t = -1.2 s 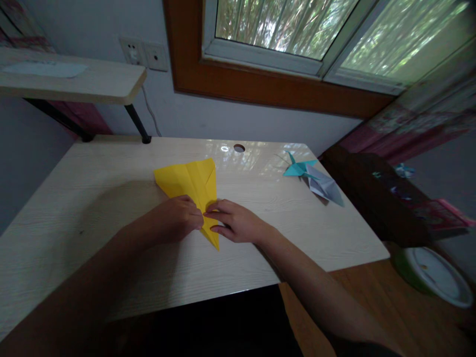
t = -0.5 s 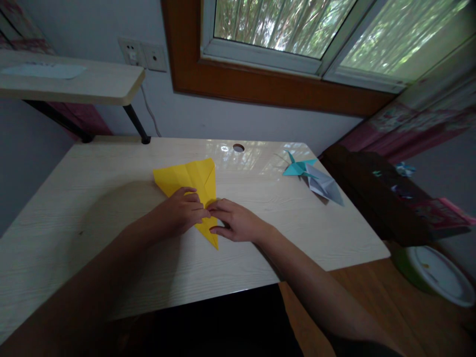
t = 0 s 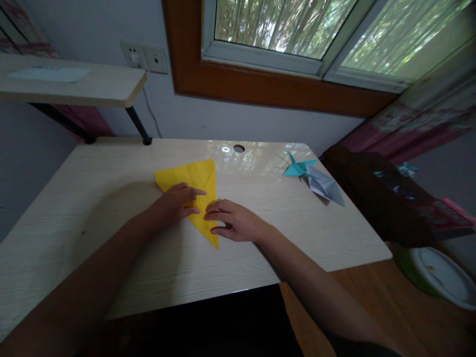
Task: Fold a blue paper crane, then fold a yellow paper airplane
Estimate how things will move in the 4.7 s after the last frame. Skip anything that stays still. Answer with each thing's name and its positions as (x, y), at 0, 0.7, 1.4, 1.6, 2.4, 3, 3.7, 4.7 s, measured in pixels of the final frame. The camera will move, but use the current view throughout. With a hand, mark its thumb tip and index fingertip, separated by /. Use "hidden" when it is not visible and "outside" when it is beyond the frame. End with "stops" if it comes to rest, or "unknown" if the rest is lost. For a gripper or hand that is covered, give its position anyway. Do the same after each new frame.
yellow paper airplane: (197, 189) (199, 190) (210, 185) (210, 185) (210, 187) stops
left hand: (197, 209)/(203, 195) (199, 201)/(208, 192) (200, 207)/(208, 198) (200, 207)/(208, 196) (192, 193)/(194, 179) (187, 185)/(184, 171) (185, 184)/(181, 171) (187, 184)/(181, 168)
right hand: (213, 234)/(206, 222) (211, 244)/(204, 224) (213, 225)/(208, 212) (212, 224)/(208, 213) (213, 223)/(207, 217) (213, 224)/(207, 219) stops

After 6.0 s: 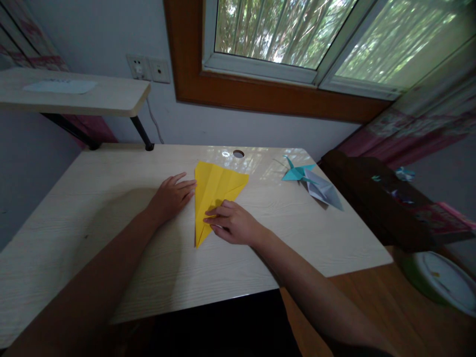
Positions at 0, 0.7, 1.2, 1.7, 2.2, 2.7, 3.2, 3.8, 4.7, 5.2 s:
yellow paper airplane: (213, 194) (217, 195) (218, 190) (218, 191) (219, 191) (219, 191) (219, 191) (222, 187) (232, 184) (236, 186)
left hand: (193, 193)/(199, 185) (192, 193)/(198, 185) (192, 191)/(196, 184) (190, 189)/(188, 178) (190, 190)/(189, 176) (190, 190)/(190, 178) (189, 189)/(188, 177) (191, 193)/(194, 182) (206, 213)/(211, 208) (204, 212)/(208, 210)
right hand: (213, 228)/(204, 224) (217, 227)/(216, 228) (217, 221)/(223, 217) (216, 223)/(221, 219) (217, 221)/(220, 219) (218, 219)/(219, 218) (218, 219)/(219, 218) (219, 214)/(217, 211) (220, 211)/(214, 200) (219, 211)/(214, 200)

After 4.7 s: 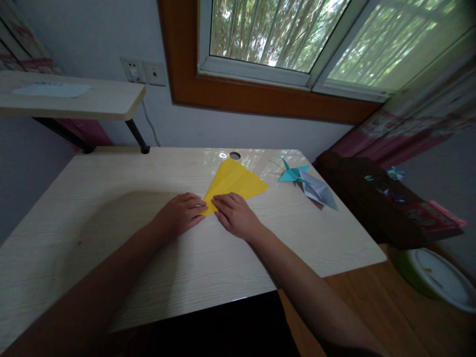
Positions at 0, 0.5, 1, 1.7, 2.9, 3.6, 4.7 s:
yellow paper airplane: (229, 186) (233, 189) (237, 189) (242, 194) (240, 192) (242, 200) (240, 193)
left hand: (203, 216)/(208, 210) (201, 215)/(205, 213) (199, 212)/(205, 211) (201, 212)/(209, 206) (197, 206)/(208, 204) (200, 210)/(204, 208) (198, 205)/(202, 201)
right hand: (217, 214)/(211, 203) (216, 214)/(211, 203) (217, 213)/(211, 203) (220, 211)/(214, 206) (225, 204)/(218, 192) (218, 210)/(216, 196) (223, 206)/(217, 196)

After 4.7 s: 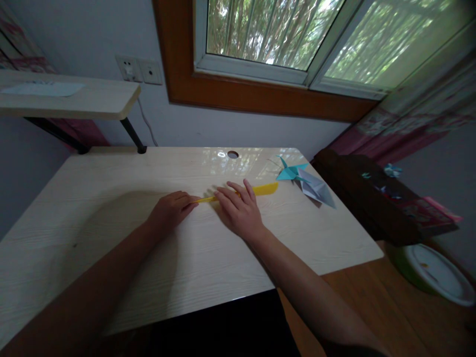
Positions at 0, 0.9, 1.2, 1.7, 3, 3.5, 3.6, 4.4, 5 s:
yellow paper airplane: (238, 192) (229, 186) (229, 193) (227, 197) (227, 197) (229, 192) (229, 191) (225, 193) (216, 198)
left hand: (196, 205)/(200, 201) (188, 194)/(188, 193) (189, 196)/(191, 197) (194, 203)/(197, 199) (194, 204)/(197, 203) (190, 199)/(191, 198) (190, 198)/(191, 198) (191, 200)/(194, 198) (194, 205)/(199, 206)
right hand: (221, 205)/(214, 195) (225, 200)/(222, 191) (225, 202)/(221, 197) (229, 201)/(220, 197) (236, 194)/(231, 193) (246, 186)/(245, 183) (250, 186)/(249, 181) (237, 195)/(237, 195) (226, 204)/(223, 202)

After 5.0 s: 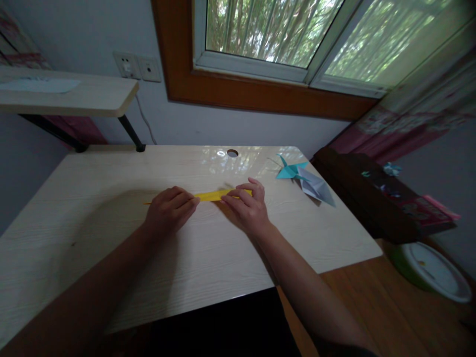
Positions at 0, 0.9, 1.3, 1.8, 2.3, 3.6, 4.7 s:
yellow paper airplane: (214, 196) (217, 193) (224, 199) (222, 189) (222, 184) (241, 180) (244, 177)
left hand: (193, 204)/(198, 204) (190, 201)/(196, 200) (199, 208)/(203, 210) (190, 203)/(193, 204) (185, 199)/(188, 199) (202, 202)/(199, 187) (197, 199)/(197, 205)
right hand: (224, 202)/(222, 201) (230, 199)/(225, 198) (216, 206)/(212, 208) (236, 196)/(229, 196) (255, 184)/(254, 182) (230, 189)/(225, 197) (236, 186)/(232, 197)

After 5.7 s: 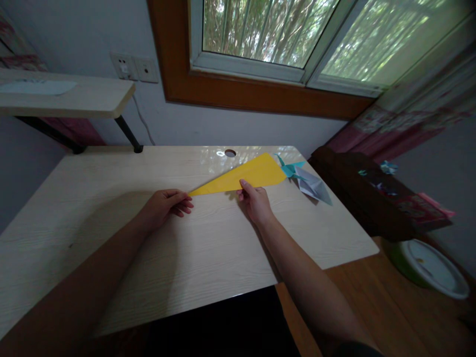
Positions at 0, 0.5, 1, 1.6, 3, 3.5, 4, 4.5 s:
yellow paper airplane: (244, 177) (244, 176) (243, 176) (233, 180) (221, 181) (221, 181) (222, 180) (226, 180)
left hand: (188, 194)/(189, 201) (183, 192)/(189, 201) (195, 200)/(195, 207) (201, 214)/(197, 221) (198, 212)/(195, 217) (197, 213)/(194, 218) (197, 212)/(194, 217) (197, 207)/(194, 215)
right hand: (242, 180)/(240, 190) (243, 180)/(242, 188) (240, 183)/(237, 194) (236, 185)/(235, 199) (258, 177)/(252, 182) (256, 178)/(251, 183) (255, 177)/(249, 185) (244, 181)/(242, 190)

